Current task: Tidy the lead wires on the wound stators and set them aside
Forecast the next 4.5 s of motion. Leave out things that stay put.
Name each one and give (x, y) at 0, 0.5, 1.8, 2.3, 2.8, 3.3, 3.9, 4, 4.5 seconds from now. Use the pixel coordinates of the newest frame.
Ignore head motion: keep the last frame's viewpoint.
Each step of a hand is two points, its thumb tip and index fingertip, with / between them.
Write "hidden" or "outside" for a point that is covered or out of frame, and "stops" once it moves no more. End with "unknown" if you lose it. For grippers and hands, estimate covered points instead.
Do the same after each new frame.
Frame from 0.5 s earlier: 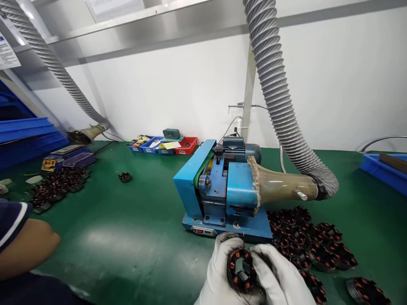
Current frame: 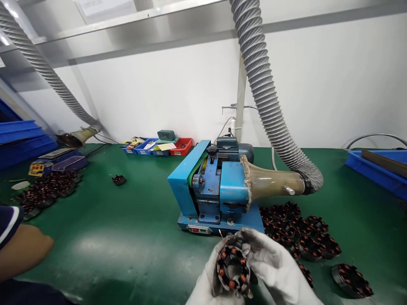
black stator with copper windings: (233, 269) (252, 261) (234, 228) (247, 274) (251, 279) (271, 266) (238, 221) (236, 215) (233, 212)
left hand: (224, 238)/(238, 240) (253, 289)/(245, 245) (245, 248)/(234, 231) (232, 249)/(248, 260) (242, 263)/(239, 256) outside/(253, 260) (242, 239)/(232, 220) (237, 230)/(231, 216) (238, 222)/(230, 212)
right hand: (251, 255)/(246, 233) (253, 229)/(246, 222) (239, 251)/(239, 232) (275, 249)/(267, 261) (289, 246)/(281, 255) (264, 243)/(257, 238) (234, 235)/(239, 215) (230, 226)/(235, 212) (229, 214)/(231, 207)

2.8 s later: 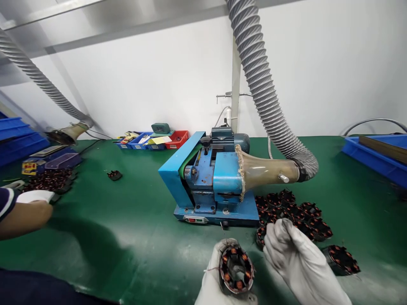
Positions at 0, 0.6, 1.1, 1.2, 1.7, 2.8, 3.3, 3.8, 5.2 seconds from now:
black stator with copper windings: (236, 269) (250, 258) (227, 212) (226, 206) (223, 203) (212, 228) (115, 224) (87, 181) hidden
black stator with copper windings: (262, 238) (262, 238) (262, 238) (262, 238) (262, 238) (262, 238) (262, 238) (262, 238) (244, 244)
left hand: (235, 251)/(233, 244) (259, 292)/(245, 248) (236, 229)/(226, 211) (232, 220)/(225, 207) (232, 213)/(225, 202) (228, 241)/(224, 217) (138, 228)/(128, 225) (184, 245)/(182, 233) (254, 257)/(238, 224)
right hand: (279, 234)/(272, 243) (255, 232)/(249, 227) (228, 225)/(233, 206) (223, 217)/(229, 202) (222, 205)/(225, 198) (224, 236)/(230, 221) unknown

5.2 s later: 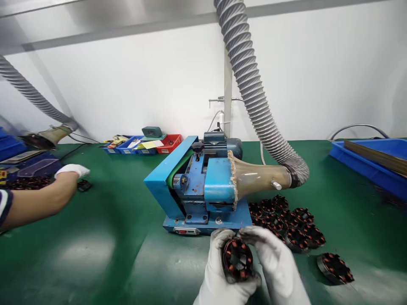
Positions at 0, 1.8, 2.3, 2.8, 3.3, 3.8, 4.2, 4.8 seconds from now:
black stator with copper windings: (237, 259) (238, 284) (222, 232) (222, 222) (219, 268) (219, 290) (220, 285) (222, 283)
right hand: (253, 240)/(248, 229) (245, 241)/(246, 244) (213, 241)/(218, 220) (215, 225)/(217, 214) (235, 259)/(236, 256) (227, 271)/(228, 280) (240, 284)/(227, 261) (252, 270)/(241, 244)

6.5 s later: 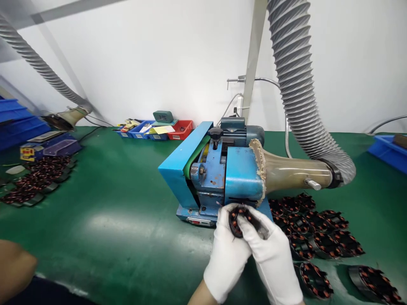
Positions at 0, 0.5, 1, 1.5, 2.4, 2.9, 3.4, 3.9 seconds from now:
black stator with copper windings: (242, 221) (216, 277) (100, 184) stops
black stator with copper windings: (314, 280) (314, 280) (312, 280) (269, 274) (243, 234) (243, 217) (262, 287) (253, 286)
left hand: (247, 228)/(242, 212) (219, 285)/(215, 252) (200, 245)/(186, 227) (258, 267)/(256, 245) (235, 227)/(233, 216) (238, 221)/(236, 210) outside/(266, 256) (269, 302)/(260, 258)
right hand: (239, 223)/(240, 212) (268, 282)/(263, 255) (305, 292)/(305, 285) (259, 278)/(256, 263) (234, 227)/(236, 240) (234, 215)/(240, 233) (265, 265)/(267, 268) (302, 297)/(292, 259)

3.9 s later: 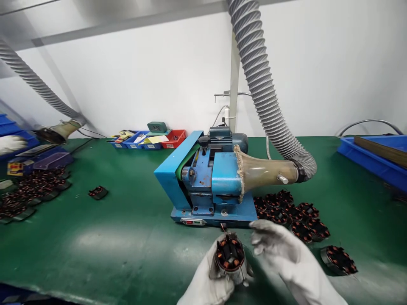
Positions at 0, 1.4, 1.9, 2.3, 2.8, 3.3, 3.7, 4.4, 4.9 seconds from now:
black stator with copper windings: (230, 257) (228, 208) (226, 240) (225, 249) (231, 248) (239, 253) (244, 254) (227, 208) (223, 223)
left hand: (241, 265)/(239, 240) (228, 217)/(225, 202) (235, 260)/(224, 224) (239, 247)/(230, 231) (220, 244)/(236, 238) (236, 257)/(239, 247) (255, 283)/(244, 243) (229, 216)/(225, 204) (225, 229)/(221, 217)
right hand: (264, 258)/(259, 233) (222, 213)/(224, 202) (232, 249)/(232, 225) (255, 244)/(253, 237) (237, 253)/(237, 238) (245, 243)/(241, 239) (245, 233)/(242, 230) (224, 210)/(227, 201) (221, 230)/(228, 218)

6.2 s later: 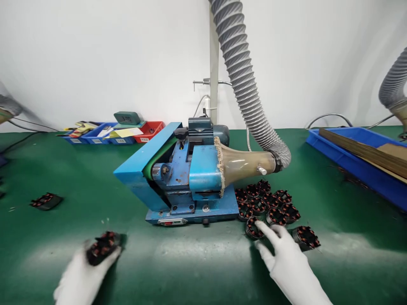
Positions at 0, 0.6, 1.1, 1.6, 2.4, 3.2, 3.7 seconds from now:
black stator with copper windings: (104, 248) (45, 206) stops
black stator with copper windings: (255, 228) (225, 264) (219, 253) (210, 210) (215, 247) (213, 255) (212, 235)
left hand: (123, 244)/(96, 246) (239, 274)/(232, 241) (225, 263)/(212, 231) (210, 209)/(205, 199) (229, 260)/(211, 223) (226, 271)/(202, 225) (205, 236)/(194, 220)
right hand: (262, 240)/(258, 223) (235, 288)/(230, 242) (257, 212)/(253, 213) (198, 205)/(206, 201) (222, 237)/(225, 248) (250, 200)/(246, 198) (199, 242)/(206, 218)

